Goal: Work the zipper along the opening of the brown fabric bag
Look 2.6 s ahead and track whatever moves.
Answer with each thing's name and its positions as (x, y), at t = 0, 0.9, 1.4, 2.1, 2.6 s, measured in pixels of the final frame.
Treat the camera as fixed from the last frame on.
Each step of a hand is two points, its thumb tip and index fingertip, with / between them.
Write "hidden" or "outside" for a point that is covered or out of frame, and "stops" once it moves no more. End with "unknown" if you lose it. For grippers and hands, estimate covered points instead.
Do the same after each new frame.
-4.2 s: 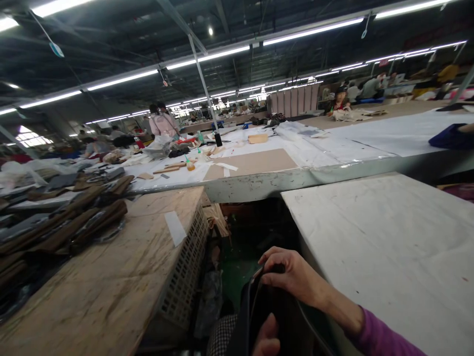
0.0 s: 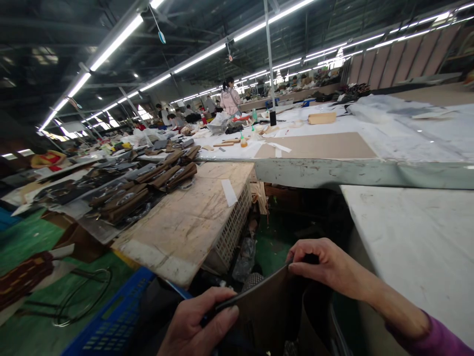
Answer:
brown fabric bag: (278, 314) (279, 320) (271, 314) (287, 298) (285, 299)
left hand: (236, 307)/(240, 307) (239, 305)/(240, 318) (233, 292)/(238, 295) (253, 281)/(255, 293) (253, 281)/(256, 292)
right hand: (290, 268)/(294, 271) (286, 266)/(290, 271) (276, 272)/(282, 276) (287, 267)/(292, 275) (286, 265)/(294, 273)

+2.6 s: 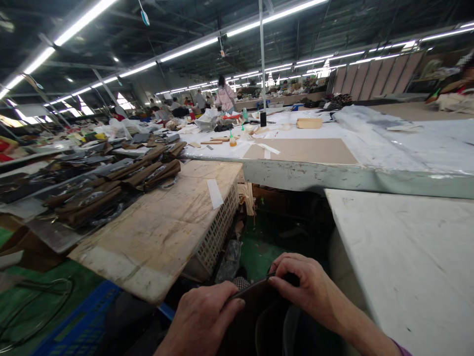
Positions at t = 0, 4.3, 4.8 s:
brown fabric bag: (270, 320) (292, 301) (310, 314)
left hand: (235, 300)/(238, 312) (251, 260)/(252, 263) (292, 278)/(304, 267)

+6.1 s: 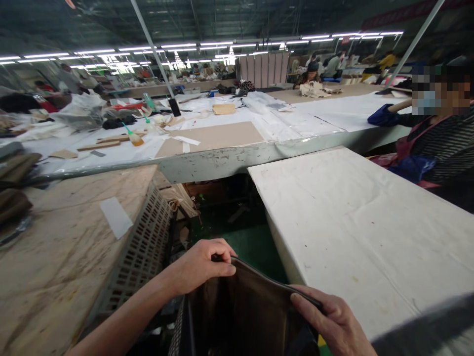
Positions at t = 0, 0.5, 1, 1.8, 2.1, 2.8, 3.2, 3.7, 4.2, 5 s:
brown fabric bag: (248, 314) (245, 313) (252, 316) (254, 319) (249, 319) (254, 328) (256, 328) (229, 331) (225, 336) (214, 347)
left hand: (235, 270)/(226, 274) (238, 267)/(230, 271) (241, 266)/(231, 272) (238, 266)/(231, 271) (237, 265)/(229, 270) (235, 271)/(231, 278) (236, 275)/(231, 282) (213, 290)/(206, 302) (211, 291)/(205, 304) (193, 333)/(186, 317)

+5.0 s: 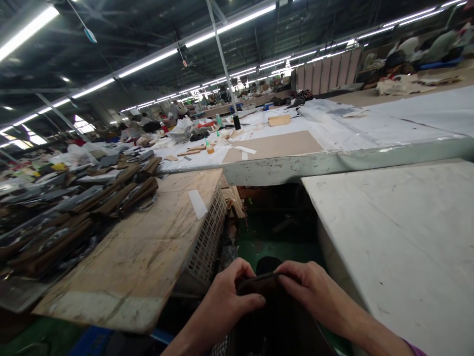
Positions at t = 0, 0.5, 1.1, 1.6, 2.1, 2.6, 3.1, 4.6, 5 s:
brown fabric bag: (276, 318) (272, 323) (272, 320) (274, 319) (276, 321) (272, 324) (258, 331) (259, 338) (260, 335)
left hand: (259, 299)/(253, 285) (254, 288)/(252, 292) (251, 284)/(260, 292) (255, 286)/(255, 291) (252, 284)/(252, 291) (256, 286)/(249, 285) (243, 298)/(245, 300) (247, 307)/(247, 312) (247, 303)/(247, 308)
right hand: (282, 279)/(274, 287) (281, 280)/(272, 285) (279, 277)/(270, 281) (281, 278)/(272, 281) (280, 278)/(268, 277) (270, 287)/(260, 285) (257, 288)/(253, 296) (257, 302)/(255, 299) (258, 298)/(258, 304)

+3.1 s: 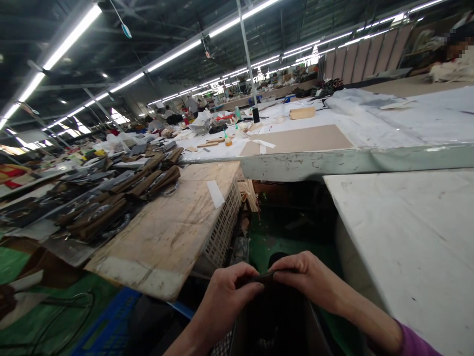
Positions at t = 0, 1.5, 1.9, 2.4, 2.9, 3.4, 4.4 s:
brown fabric bag: (274, 318) (275, 325) (276, 323) (276, 324) (271, 319) (268, 320) (320, 319)
left hand: (260, 286)/(261, 288) (264, 294)/(264, 299) (264, 290)/(263, 295) (267, 288)/(266, 288) (247, 294)/(254, 287) (247, 271)/(242, 290) (269, 264)/(263, 279)
right hand: (275, 278)/(269, 285) (273, 291)/(271, 289) (274, 288)/(274, 293) (271, 280)/(273, 290) (275, 267)/(273, 276) (277, 262)/(272, 266) (358, 310)/(342, 307)

